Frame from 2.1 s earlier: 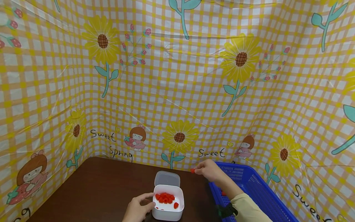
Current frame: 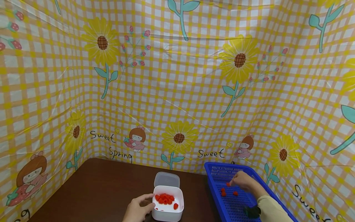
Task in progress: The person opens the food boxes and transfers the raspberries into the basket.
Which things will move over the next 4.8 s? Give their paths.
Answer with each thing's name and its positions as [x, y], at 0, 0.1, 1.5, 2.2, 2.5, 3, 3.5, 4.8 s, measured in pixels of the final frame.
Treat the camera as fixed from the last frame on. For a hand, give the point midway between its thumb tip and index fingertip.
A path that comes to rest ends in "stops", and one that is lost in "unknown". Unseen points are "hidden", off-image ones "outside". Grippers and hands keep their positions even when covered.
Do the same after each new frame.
red raspberry: [229, 184] [229, 187] [226, 202] stops
right hand: [240, 184] [241, 186] [224, 176] [201, 180] [194, 185] [186, 193] [185, 199] [182, 200]

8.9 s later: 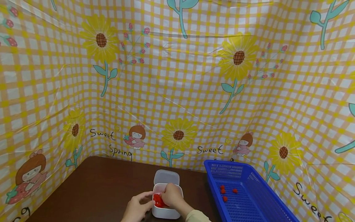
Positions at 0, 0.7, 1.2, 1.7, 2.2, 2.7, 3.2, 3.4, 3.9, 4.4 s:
red raspberry: hidden hidden hidden [160, 195] [162, 191] [168, 184] [179, 176] [185, 173] [203, 171] [217, 174]
right hand: [172, 195] [174, 196] [173, 195] [171, 194] [173, 191] [178, 184] [190, 175] [197, 173] [215, 171] [230, 174]

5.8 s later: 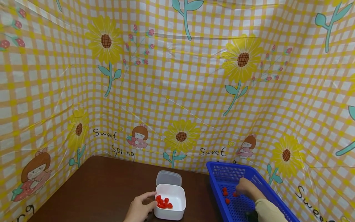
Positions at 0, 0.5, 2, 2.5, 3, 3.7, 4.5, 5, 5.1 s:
right hand: [247, 186] [241, 183] [197, 177] [187, 180] [180, 185] [174, 190] [172, 194] stops

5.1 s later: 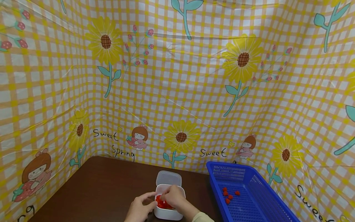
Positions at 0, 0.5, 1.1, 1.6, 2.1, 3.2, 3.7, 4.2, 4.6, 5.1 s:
red raspberry: hidden hidden hidden hidden hidden [162, 199] [164, 193] [170, 186] [177, 179] [189, 172]
right hand: [171, 197] [171, 199] [172, 200] [171, 200] [171, 200] [171, 196] [174, 190] [179, 183] [186, 176] [198, 170]

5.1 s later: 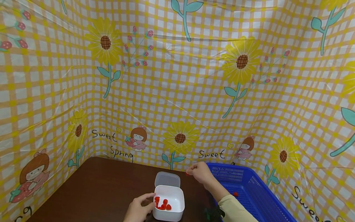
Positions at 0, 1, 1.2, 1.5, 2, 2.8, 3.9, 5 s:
red raspberry: [187, 173] [212, 173] [216, 175] [223, 178] [230, 186] [234, 193] hidden [244, 203]
right hand: [197, 171] [220, 170] [226, 172] [234, 178] [242, 183] [244, 186] [217, 175] [194, 180]

